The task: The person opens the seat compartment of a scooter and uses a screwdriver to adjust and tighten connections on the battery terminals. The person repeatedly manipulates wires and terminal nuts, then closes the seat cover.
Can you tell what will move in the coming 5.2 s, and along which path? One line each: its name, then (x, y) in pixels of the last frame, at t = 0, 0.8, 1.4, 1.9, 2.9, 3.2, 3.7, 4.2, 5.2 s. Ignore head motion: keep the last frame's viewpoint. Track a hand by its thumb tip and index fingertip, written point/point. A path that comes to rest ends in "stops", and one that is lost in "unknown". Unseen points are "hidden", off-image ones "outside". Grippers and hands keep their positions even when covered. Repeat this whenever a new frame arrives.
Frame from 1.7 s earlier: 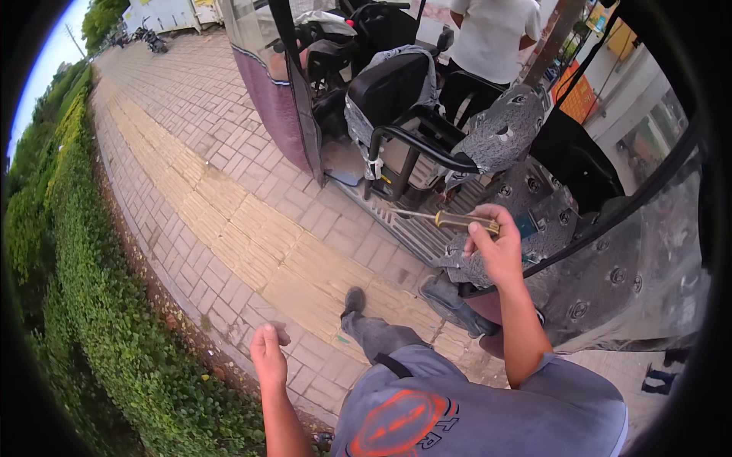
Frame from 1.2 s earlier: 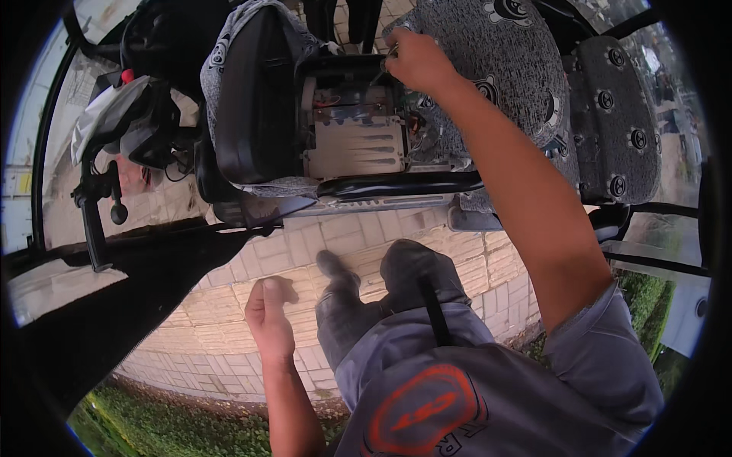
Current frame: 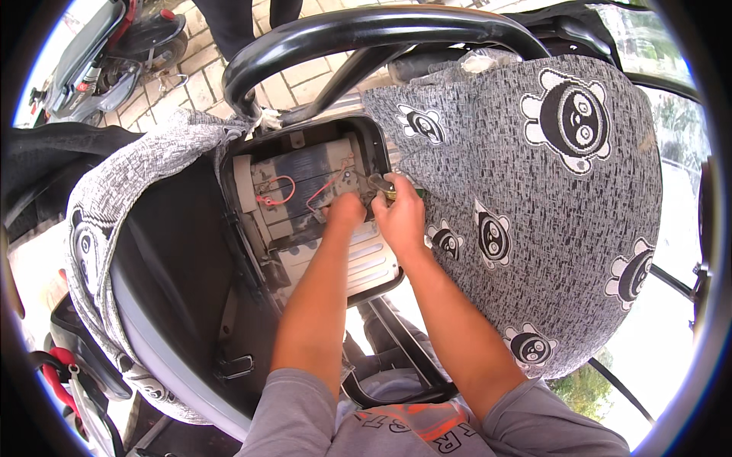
yellow-handled screwdriver: (383, 186) (376, 192) (375, 180) stops
left hand: (359, 204)/(357, 200) (362, 194)/(361, 194) (352, 187)/(347, 187) (363, 178)/(375, 174) (361, 175)/(376, 171) (363, 175)/(375, 175) (360, 173)/(375, 177) (360, 175)/(373, 175) (353, 177)/(369, 181)
right hand: (381, 196)/(389, 178) (383, 203)/(389, 186) (379, 183)/(387, 175) (371, 187)/(387, 177) (370, 183)/(380, 176) (374, 180)/(387, 179) (367, 181)/(384, 182) (367, 195)/(373, 177) (364, 188)/(376, 188)

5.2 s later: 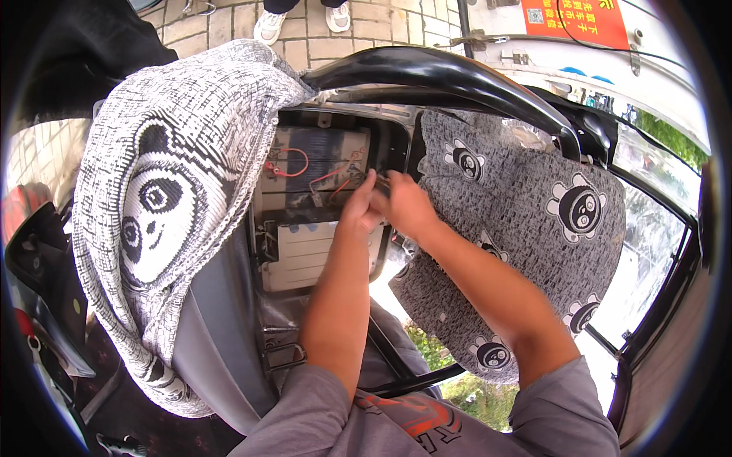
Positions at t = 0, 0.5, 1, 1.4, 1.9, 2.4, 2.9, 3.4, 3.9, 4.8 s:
hinged seat with panda cover: (185, 228) (185, 228) (185, 228) (185, 228) (199, 264) (195, 259) (195, 257) (197, 259) (162, 217) (162, 217)
red battery wire: (325, 176) (325, 176) (325, 176) (325, 176) (325, 176) (325, 176) (325, 176) (325, 176) (325, 176) (363, 177)
left hand: (365, 173)/(379, 181) (371, 175)/(382, 180) (371, 172)/(383, 177) (423, 236)/(414, 221) (258, 167)/(155, 92) (245, 151)/(143, 87) (239, 150)/(145, 83) (238, 153)/(140, 88) (411, 240)/(406, 213) (352, 188)/(353, 188)
right hand: (381, 188)/(388, 191) (384, 195)/(393, 187) (388, 194)/(398, 188) (384, 192)/(388, 184) (369, 192)/(366, 185) (379, 196)/(372, 185) (378, 193)/(374, 186) (383, 200)/(377, 189) (379, 205)/(374, 191) (379, 200)/(382, 193)

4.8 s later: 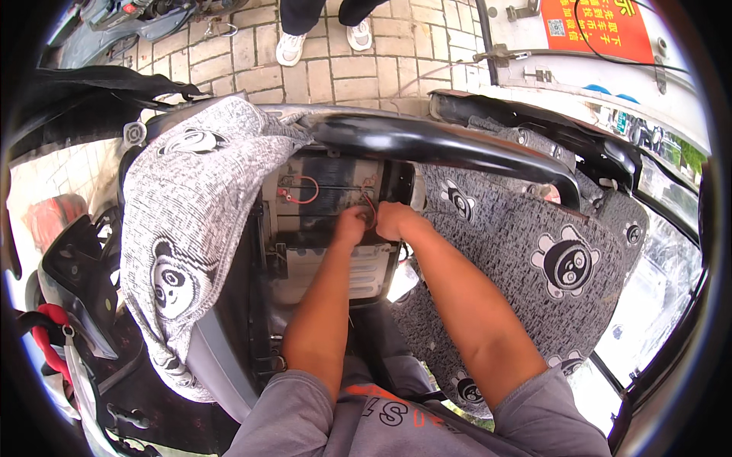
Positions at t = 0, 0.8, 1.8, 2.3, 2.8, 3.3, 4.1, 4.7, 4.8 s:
yellow-handled screwdriver: hidden hidden (389, 230) (398, 233) (406, 236) (403, 237) (404, 227) stops
left hand: (364, 212)/(365, 212) (325, 203)/(318, 190) (335, 203)/(334, 194) (334, 201)/(334, 190) (324, 204)/(325, 196) (321, 199)/(320, 192) (319, 203)/(319, 195) stops
right hand: (384, 228)/(389, 220) (390, 227)/(390, 219) (366, 212)/(366, 221) (377, 217)/(377, 228) (383, 220)/(383, 231) (381, 222)/(378, 231) (345, 217)/(344, 214) (362, 244)/(362, 243) (365, 242)/(367, 236)

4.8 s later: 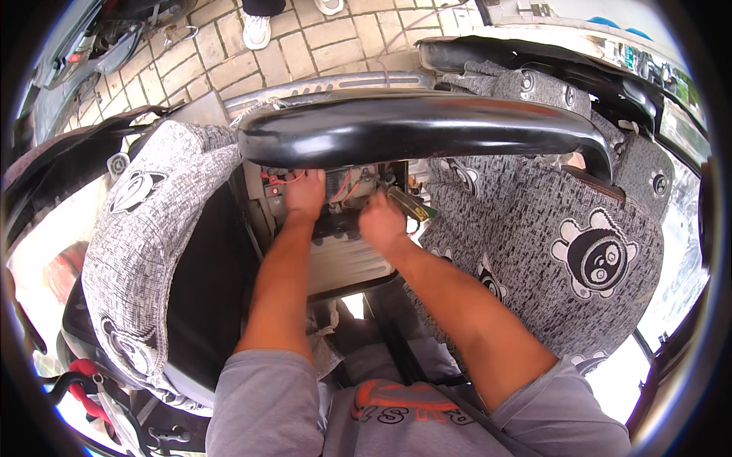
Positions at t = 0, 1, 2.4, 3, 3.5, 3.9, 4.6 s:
left hand: (313, 186)/(313, 176) (317, 184)/(315, 175) (316, 180)/(311, 169) (306, 193)/(305, 179) (290, 190)/(289, 175) (290, 194)/(290, 174) (289, 201)/(291, 179)
right hand: (371, 219)/(372, 212) (344, 209)/(344, 198) (330, 191)/(327, 180) (326, 183)/(322, 171) (328, 192)/(323, 176) (307, 193)/(303, 177) (316, 197)/(309, 182)

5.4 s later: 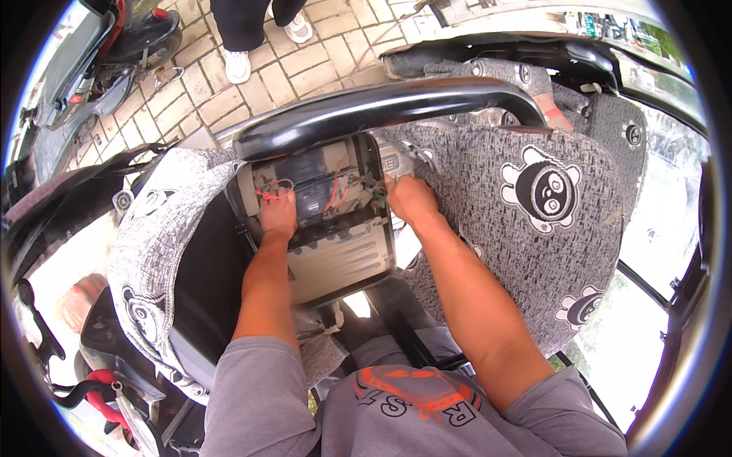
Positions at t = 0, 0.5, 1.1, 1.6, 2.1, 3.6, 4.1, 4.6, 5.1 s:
right hand: (389, 178)/(399, 187) (381, 185)/(388, 185) (378, 189)/(384, 194) (388, 181)/(393, 176) (382, 197)/(392, 188) (388, 194)/(391, 188) (389, 197)/(392, 182) (389, 202)/(389, 190) (384, 204)/(387, 189)

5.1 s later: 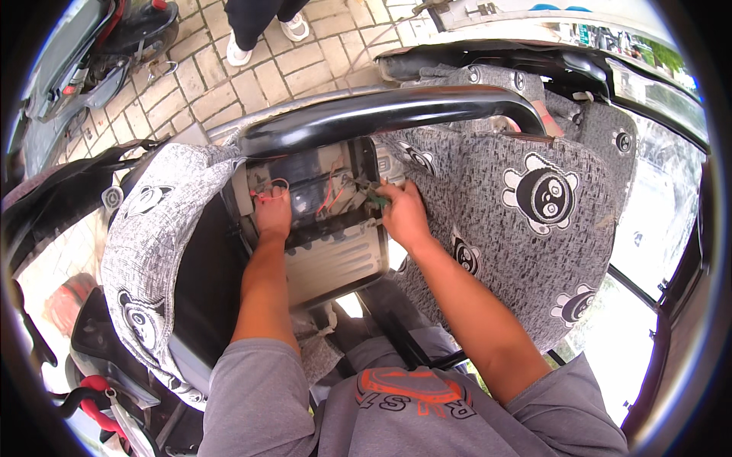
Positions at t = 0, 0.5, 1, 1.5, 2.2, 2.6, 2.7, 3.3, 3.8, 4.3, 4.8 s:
yellow-handled screwdriver: (377, 191) (376, 193) (380, 193) (381, 192) (376, 192) (375, 192) (378, 191) (386, 211) (602, 248) hidden hidden
left hand: (282, 199)/(281, 196) (280, 200)/(280, 195) (281, 199)/(280, 195) (282, 199)/(281, 196) (281, 199)/(280, 195) (281, 199)/(281, 195) (282, 198)/(282, 196) (278, 200)/(278, 196) (275, 201)/(274, 193) (302, 198)/(300, 197) (289, 204)/(287, 196)
right hand: (380, 205)/(383, 191) (380, 210)/(383, 191) (382, 196)/(394, 182) (384, 199)/(385, 206) (385, 196)/(385, 188) (380, 195)/(383, 186) (384, 196)/(386, 187) (389, 227)/(391, 205) (608, 261)/(606, 254) (567, 252)/(567, 244) (325, 271)/(328, 237)

